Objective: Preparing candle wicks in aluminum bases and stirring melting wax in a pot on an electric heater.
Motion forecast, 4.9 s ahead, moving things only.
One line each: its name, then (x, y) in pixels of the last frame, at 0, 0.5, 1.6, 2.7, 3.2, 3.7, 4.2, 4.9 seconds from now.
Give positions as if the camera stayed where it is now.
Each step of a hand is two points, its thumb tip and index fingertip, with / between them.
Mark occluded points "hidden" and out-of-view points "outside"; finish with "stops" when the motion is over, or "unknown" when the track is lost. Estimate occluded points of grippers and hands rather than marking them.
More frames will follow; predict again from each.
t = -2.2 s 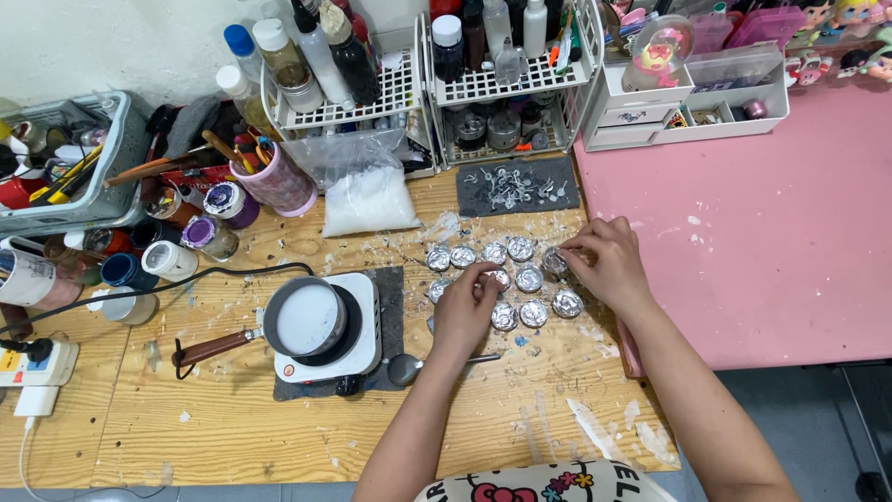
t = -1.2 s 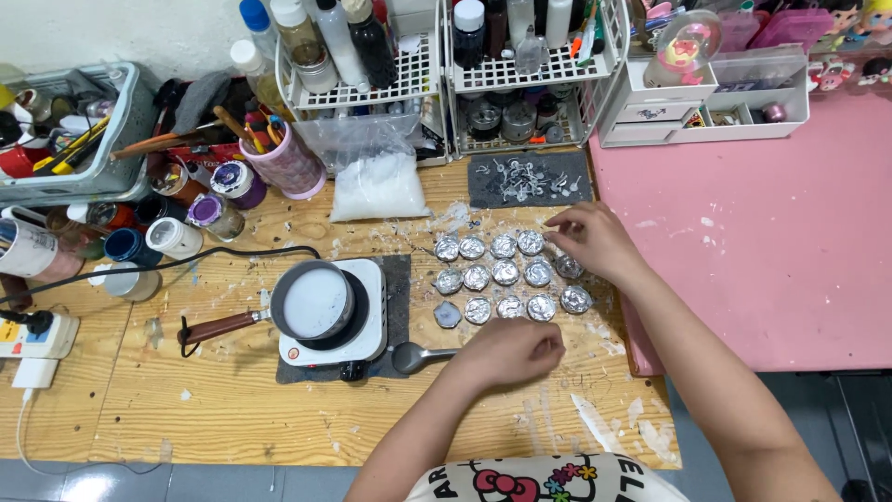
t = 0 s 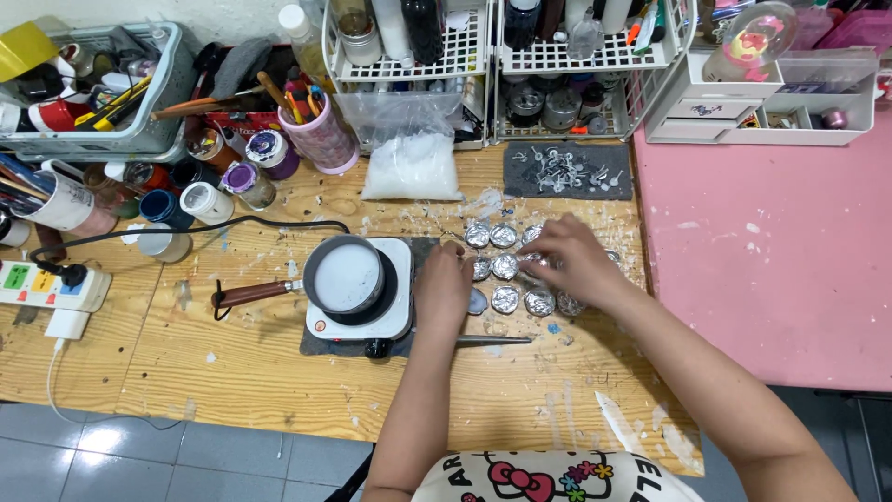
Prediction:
round aluminum foil cup: (479, 268) (476, 268) (509, 244) (515, 244) stops
left hand: (473, 261)/(459, 257) (472, 265)/(461, 262) (504, 249)/(498, 240) (511, 249)/(510, 234) (507, 246)/(503, 234) (510, 248)/(506, 239) (511, 251)/(510, 234) (510, 253)/(510, 227)
right hand: (520, 272)/(523, 255) (510, 289)/(512, 278) (523, 249)/(517, 239) (522, 241)/(519, 229) (522, 248)/(521, 255) (531, 250)/(529, 247) (532, 253)/(535, 244) (531, 250)/(531, 238)

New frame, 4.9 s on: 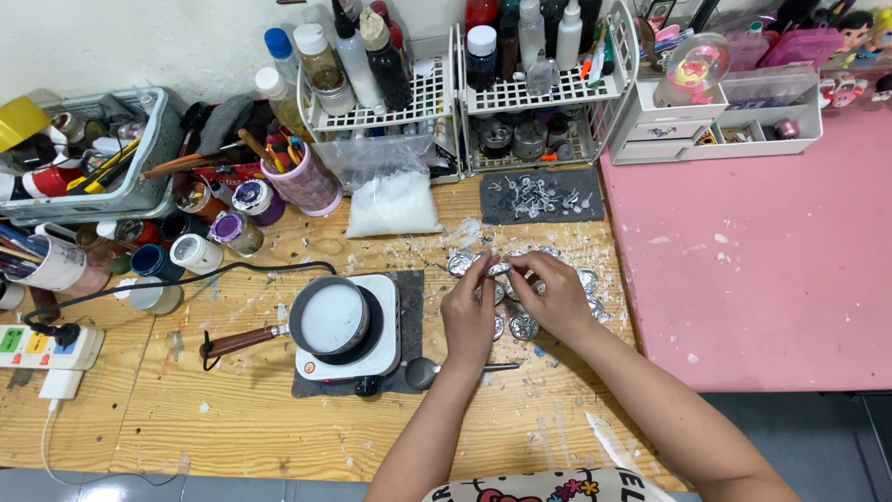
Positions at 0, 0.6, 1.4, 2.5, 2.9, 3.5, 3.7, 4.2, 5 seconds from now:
round aluminum foil cup: (500, 268) (497, 266) (502, 265) (581, 250) stops
round aluminum foil cup: (492, 293) (492, 293) (492, 293) (492, 293) (493, 292) (479, 292) (475, 294) (462, 294) hidden
round aluminum foil cup: hidden hidden hidden (519, 286) (519, 286) (517, 287) (519, 292) (505, 295) (493, 293)
left hand: (491, 277)/(489, 251) (497, 278)/(489, 257) (494, 276)/(495, 260) (453, 284)/(452, 275) (485, 289)/(471, 291) (471, 288)/(459, 292) (466, 292)/(456, 292) (454, 292)/(446, 288) (478, 284)/(476, 278)
right hand: (512, 272)/(510, 260) (513, 270)/(514, 264) (513, 272)/(519, 270) (590, 243)/(591, 236) (584, 244)/(589, 237) (524, 284)/(533, 274) (526, 288)/(534, 275) (513, 287)/(521, 280) (501, 281)/(511, 273)

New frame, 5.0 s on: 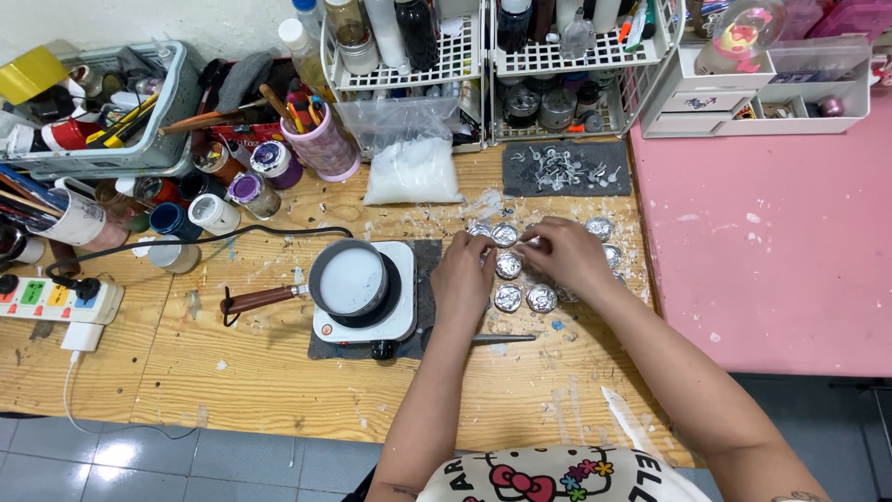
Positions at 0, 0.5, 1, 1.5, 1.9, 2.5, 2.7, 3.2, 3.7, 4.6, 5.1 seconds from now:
round aluminum foil cup: (598, 227) (598, 227) (598, 227) (598, 227) (598, 227) (598, 227) (598, 227) (598, 227) (598, 227) (556, 251) (557, 250)
round aluminum foil cup: (541, 298) (539, 294) (539, 278) (538, 267) (538, 267) (538, 267) (538, 267) (538, 267) (538, 267) hidden hidden
round aluminum foil cup: (569, 293) (569, 293) (569, 293) (566, 291) (541, 293) stops
round aluminum foil cup: (607, 281) (607, 281) (607, 281) (607, 281) (607, 281) (595, 289) (577, 296) stops
left hand: (494, 254)/(492, 248) (514, 285)/(517, 274) (521, 315)/(510, 305) (518, 306)/(515, 304) (511, 308)/(507, 307) (550, 313)/(542, 302) (549, 312)/(544, 303) (548, 310)/(543, 305) (552, 312)/(545, 303) (549, 254)/(548, 238) (548, 250)/(543, 241)
right hand: (517, 252)/(527, 245) (541, 287)/(550, 277) (541, 271)/(550, 267) (568, 310)/(575, 288) (549, 315)/(550, 305) (599, 312)/(606, 306) (579, 319)/(581, 310) (611, 281)/(617, 271) (608, 281)/(616, 270) (566, 256)/(581, 235) (553, 255)/(553, 239)

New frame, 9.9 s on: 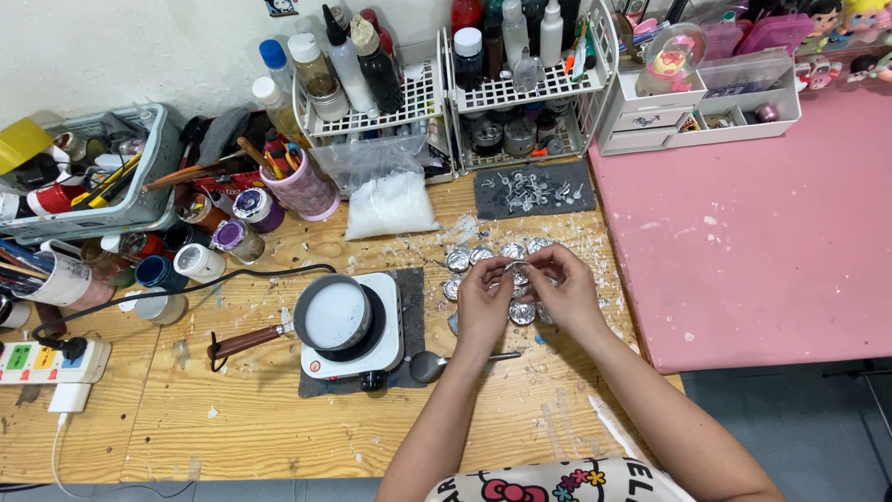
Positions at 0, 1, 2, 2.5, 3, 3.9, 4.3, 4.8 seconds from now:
round aluminum foil cup: (517, 269) (517, 271) (571, 247) (573, 245) (570, 246) (572, 249) (568, 240) (566, 242)
left hand: (511, 276)/(511, 261) (515, 278)/(509, 265) (505, 267)/(501, 246) (508, 271)/(506, 249) (510, 273)/(505, 252) (489, 341)/(498, 325) (488, 350)/(494, 334) (480, 355)/(486, 339)
right hand: (528, 269)/(527, 263) (531, 273)/(524, 265) (575, 241)/(582, 236) (574, 246)/(578, 230) (572, 250)/(578, 237) (577, 237)/(577, 226) (582, 238)/(579, 225) (589, 234)/(564, 228)

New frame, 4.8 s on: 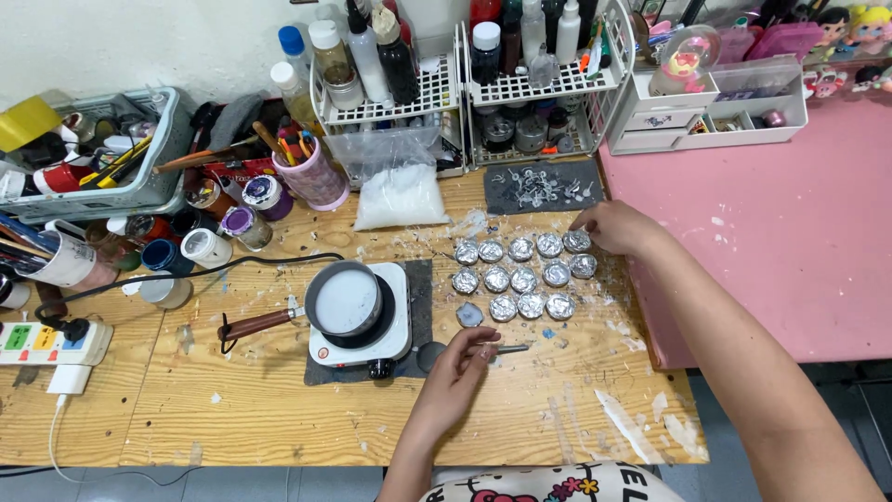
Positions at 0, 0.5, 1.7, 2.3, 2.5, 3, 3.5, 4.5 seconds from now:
dark metal spoon: (446, 354) (446, 354) (486, 335) (512, 276) (524, 232) (376, 245) (324, 276) (323, 280)
left hand: (489, 349)/(495, 334) (500, 350)/(505, 334) (285, 313)/(262, 312) (273, 308)/(282, 308) (270, 309)/(278, 306) (264, 306)/(270, 308) (264, 303)/(274, 304) (273, 299)/(282, 303)
right hand: (597, 235)/(572, 229) (583, 228)/(570, 217) (515, 342)/(515, 321) (541, 288)/(534, 284) (563, 237)/(559, 227) (411, 247)/(394, 243) (340, 283)/(331, 276) (341, 292)/(335, 285)

